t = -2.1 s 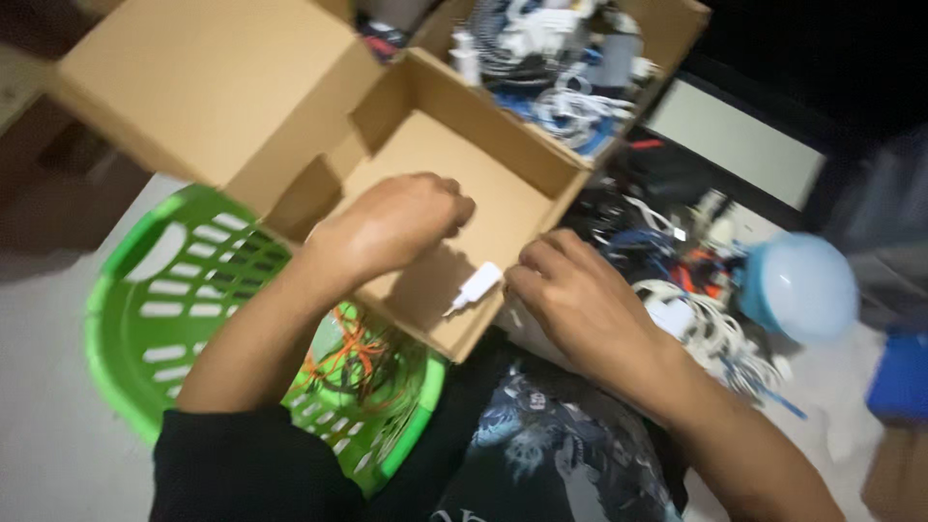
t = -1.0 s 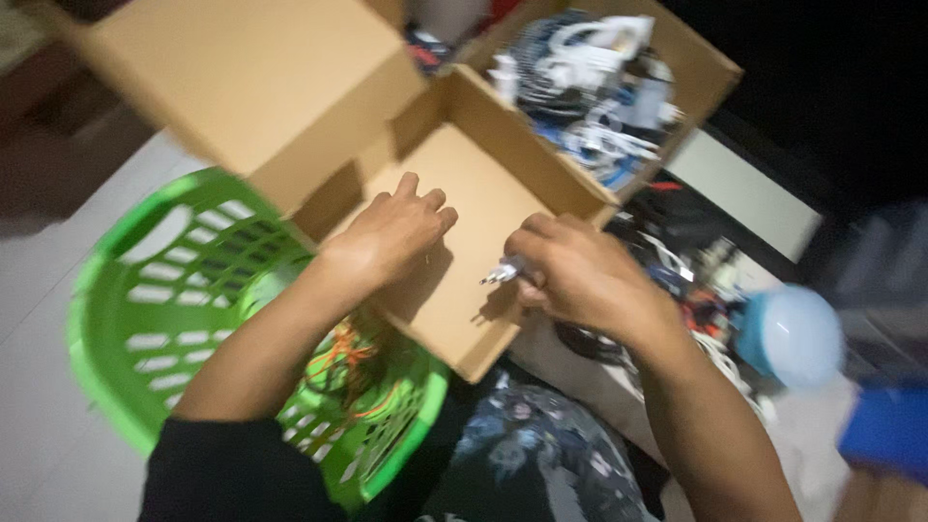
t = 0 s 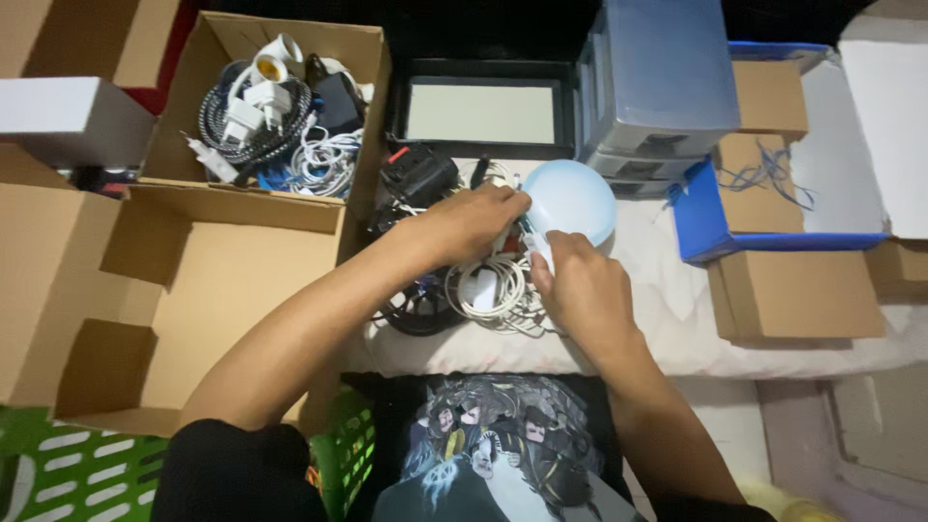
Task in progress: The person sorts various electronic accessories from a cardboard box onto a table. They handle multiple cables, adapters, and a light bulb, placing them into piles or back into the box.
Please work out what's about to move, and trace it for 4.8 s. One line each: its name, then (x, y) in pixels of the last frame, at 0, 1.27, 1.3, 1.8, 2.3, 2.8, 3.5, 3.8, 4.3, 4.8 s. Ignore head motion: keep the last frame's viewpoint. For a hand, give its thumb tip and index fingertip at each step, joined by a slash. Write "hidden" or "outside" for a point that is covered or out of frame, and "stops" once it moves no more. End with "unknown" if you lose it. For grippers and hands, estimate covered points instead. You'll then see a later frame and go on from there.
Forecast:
white plug adapter: (538, 249) (435, 225) stops
white gooseneck bulb socket with red switch: (273, 87) (228, 66) (230, 67) (221, 52) (253, 1) (489, 141) (484, 166) (475, 161) stops
white gooseneck bulb socket: (254, 87) (233, 91) (235, 92) (228, 88) (273, 54) (478, 181) (476, 205) (478, 202) (474, 203) (463, 191)
left hand: (504, 235)/(521, 205) (236, 127)/(205, 88) (239, 129)/(209, 91) (231, 124)/(201, 90) (292, 131)/(246, 78) (468, 251)/(461, 197) (468, 271)/(468, 232) (468, 266)/(466, 227) (460, 264)/(456, 224) (461, 259)/(457, 220)
right hand: (537, 257)/(552, 241) (246, 122)/(196, 62) (247, 125)/(195, 65) (244, 116)/(209, 74) (318, 120)/(274, 61) (491, 244)/(486, 191) (512, 247)/(485, 217) (508, 232)/(486, 211) (510, 228)/(529, 205) (485, 241)/(496, 227)

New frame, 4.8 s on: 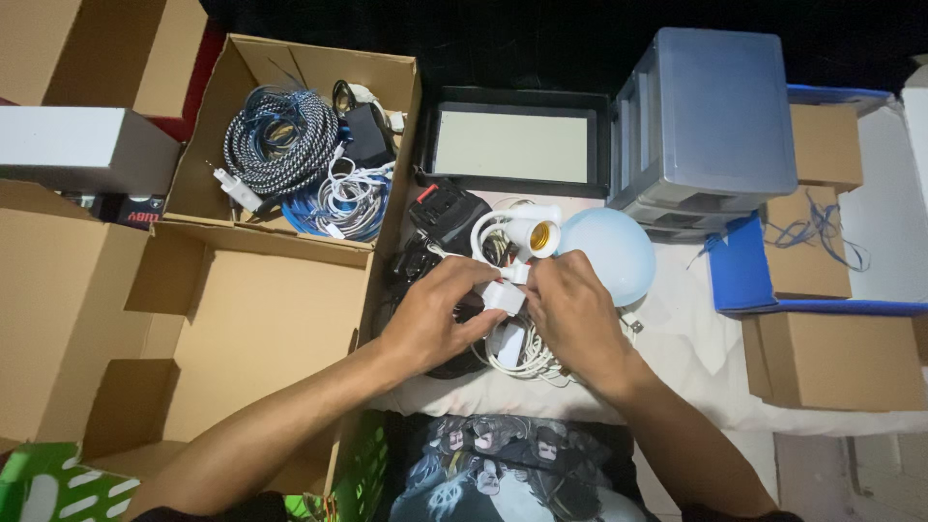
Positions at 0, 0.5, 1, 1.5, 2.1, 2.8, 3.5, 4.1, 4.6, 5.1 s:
white gooseneck bulb socket with red switch: (515, 218) (553, 210) (691, 300) (659, 315) (657, 332) stops
white gooseneck bulb socket: (505, 244) (519, 249) (641, 237) (792, 296) (792, 297) (756, 275) stops
black-and-white braided cable coil: (280, 141) (280, 141) (280, 141) (280, 141) (280, 141) (280, 141) (280, 141) (280, 141) (269, 138) (260, 128)
small dark blue cable coil: (276, 128) (276, 128) (276, 128) (276, 128) (276, 128) (276, 128) (276, 128) (276, 128) (250, 110) (244, 85)
left hand: (501, 317)/(498, 277) (506, 321)/(501, 281) (559, 324)/(579, 278) (650, 365)/(704, 330) (712, 321)/(731, 311) (661, 304)/(679, 292) (222, 195)/(220, 182) (195, 176)/(202, 153) (254, 173)/(251, 149) (244, 164)/(242, 139)
right hand: (524, 295)/(537, 283) (561, 307)/(593, 313) (723, 377)/(757, 382) (713, 381)/(727, 364) (745, 344)/(779, 326) (731, 325)/(751, 306) (314, 165)/(287, 148) (255, 176)/(234, 137) (261, 103)/(232, 70) (233, 67)/(237, 62)

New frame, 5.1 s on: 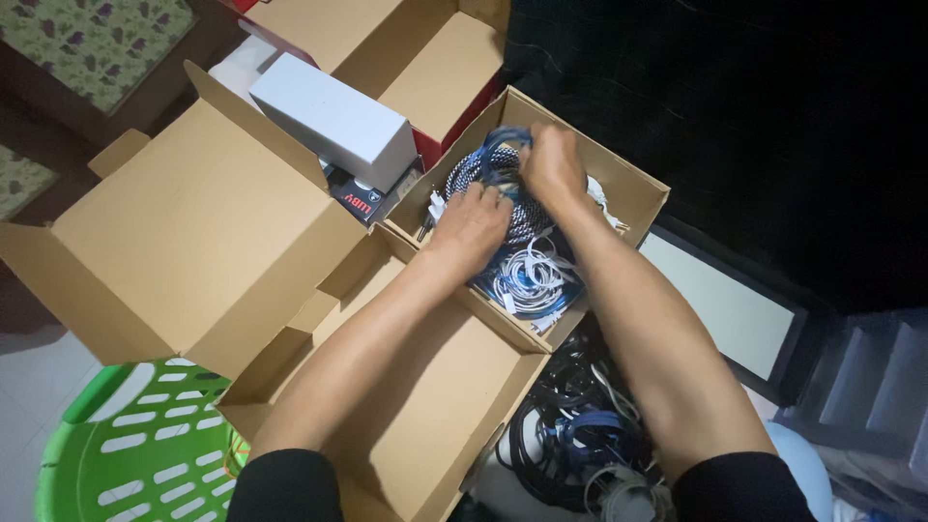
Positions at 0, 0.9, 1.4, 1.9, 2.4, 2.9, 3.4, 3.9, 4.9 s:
black-and-white braided cable coil: (493, 188) (497, 178) (518, 120) (684, 239) (723, 442) (655, 415) (651, 404) (651, 423) (651, 423)
small dark blue cable coil: (508, 154) (591, 168) (657, 146) outside outside outside outside outside outside
left hand: (486, 230)/(498, 209) (506, 215)/(512, 186) (519, 194)/(497, 150) (751, 411)/(771, 320) (812, 517)/(797, 429) (721, 444)/(713, 402) outside outside (566, 311)/(568, 308)
right hand: (525, 148)/(530, 145) (618, 162)/(619, 154) (690, 150)/(682, 147) outside outside outside outside outside (671, 336)/(675, 319)

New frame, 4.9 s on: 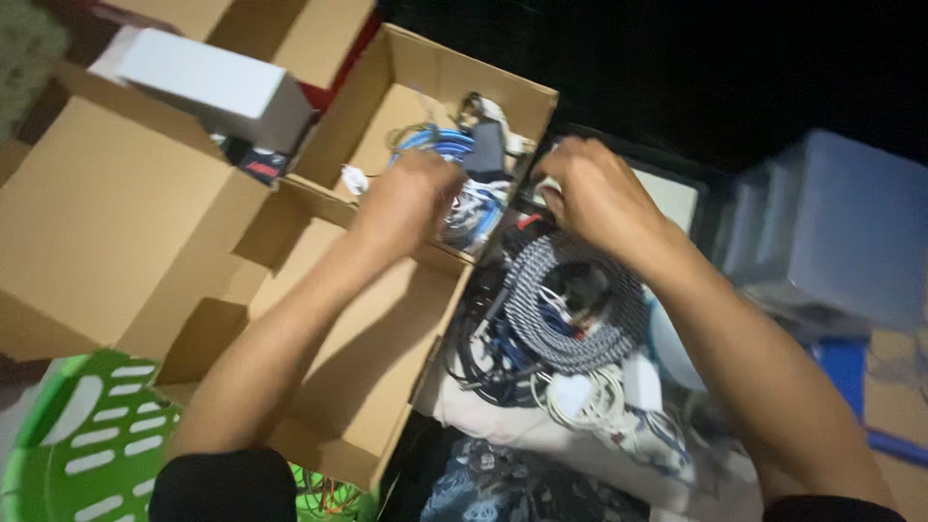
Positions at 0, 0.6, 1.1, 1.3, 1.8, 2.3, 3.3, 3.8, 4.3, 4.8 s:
black power adapter with cord: (487, 145) (477, 141) (479, 115) (504, 109) (746, 349) (804, 470) (839, 473) (858, 467) (894, 466) hidden
translucent beige cable: (406, 138) (419, 122) (424, 108) (420, 81) (614, 217) (744, 360) (768, 397) (778, 378) (776, 356) (776, 356)
left hand: (450, 196)/(451, 193) (404, 151)/(405, 144) (382, 116)/(385, 111) (379, 94)/(375, 99) (604, 233)/(605, 229) (745, 375)/(778, 362) (787, 429)/(806, 413) (799, 403)/(803, 391) (781, 373)/(834, 367) (519, 256)/(538, 241)
right hand: (543, 196)/(544, 180) (454, 133)/(482, 102) (470, 94)/(485, 78) (498, 84)/(504, 68) (766, 344)/(766, 280) (824, 473)/(807, 417) (863, 467)/(923, 444) (897, 476)/(919, 458) outside (627, 291)/(621, 256)

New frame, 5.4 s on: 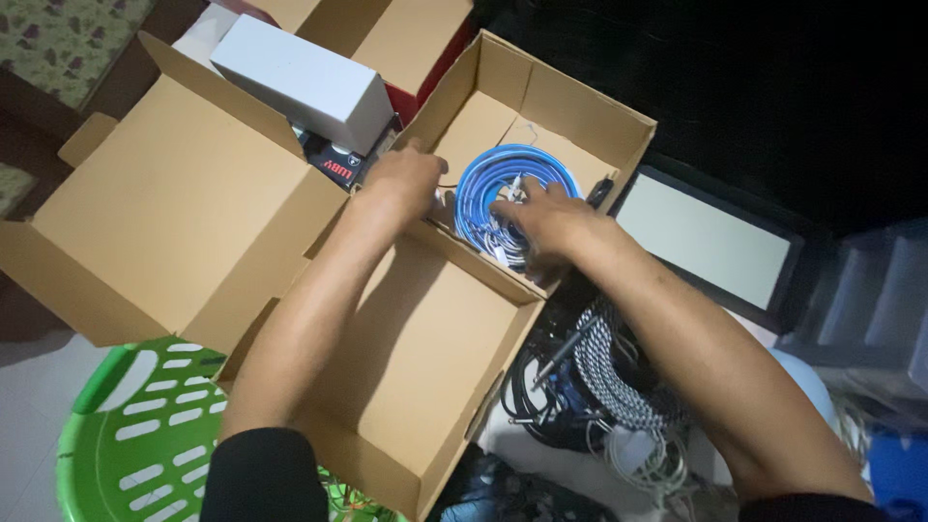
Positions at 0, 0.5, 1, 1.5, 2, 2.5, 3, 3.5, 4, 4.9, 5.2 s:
white USB cable with blue tie: (512, 210) (502, 220) (506, 231) (515, 233) (576, 157) (586, 215) (587, 223) (582, 219) (617, 223) (701, 451) (710, 456)
coiled white cable: (506, 252) (506, 252) (506, 252) (506, 252) (524, 237) (529, 249) (528, 246) (524, 206) (534, 203) (654, 384) (656, 394)
white wall charger: (441, 206) hidden hidden hidden hidden hidden hidden hidden hidden (698, 362) (707, 376)
left hand: (421, 186)/(442, 171) (426, 192)/(433, 188) (448, 205)/(461, 190) (471, 228)/(494, 204) (499, 210)/(506, 203) (526, 213)/(529, 210) (517, 212)/(520, 213) (504, 189)/(505, 184) (514, 185)/(512, 166) (658, 360)/(662, 352) (671, 373)/(676, 367)
right hand: (538, 280)/(489, 212) (528, 275)/(489, 213) (512, 246)/(495, 202) (520, 214)/(498, 204) (572, 145)/(568, 123) (585, 180)/(583, 173) (585, 189)/(584, 182) (580, 184)/(577, 176) (606, 185)/(599, 172) (757, 475)/(770, 450) (770, 490)/(789, 472)

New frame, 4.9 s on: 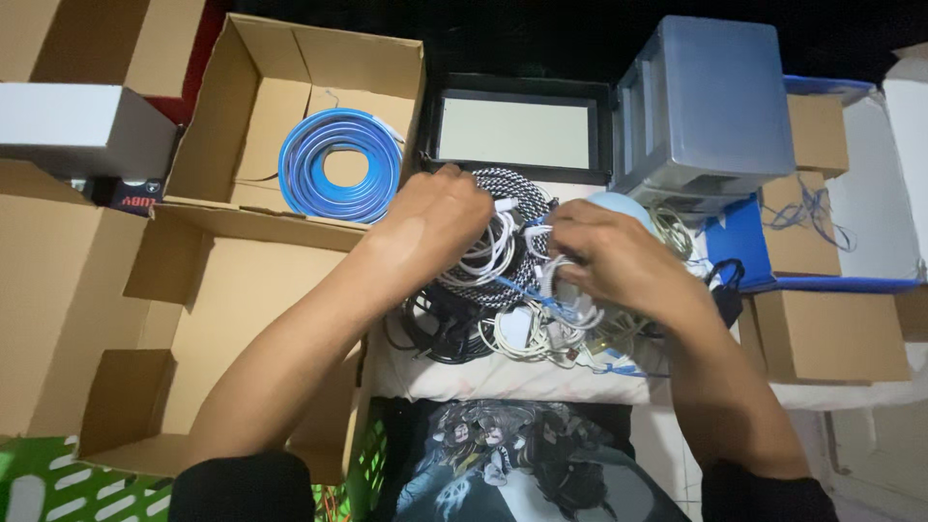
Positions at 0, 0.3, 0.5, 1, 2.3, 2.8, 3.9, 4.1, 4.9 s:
white USB cable with blue tie: (567, 293) (581, 295) (558, 288) (532, 318) (532, 318) (532, 318) (532, 318) (532, 318) hidden
coiled white cable: (486, 249) (495, 259) (509, 262) (512, 269) (463, 257) (463, 257) (463, 257) (463, 257) hidden
white wall charger: (503, 212) (520, 222) (540, 236) hidden (453, 230) stops
large bright blue cable coil: (341, 167) (341, 167) (341, 167) (341, 167) (341, 167) (337, 163) (326, 144) (291, 108) (250, 314)
left hand: (457, 221)/(460, 214) (476, 228)/(481, 222) (496, 236)/(501, 229) (530, 219)/(543, 195) (292, 155)/(295, 152) (283, 166)/(265, 135) (269, 115)/(239, 87) (228, 84)/(181, 46) (169, 305)/(141, 290)
right hand: (561, 274)/(560, 249) (584, 284)/(591, 262) (563, 284)/(574, 255) (595, 239)/(595, 221) (408, 162)/(403, 149) (338, 139)/(334, 91) (320, 116)/(311, 59) (290, 80)/(274, 13) (228, 303)/(210, 244)

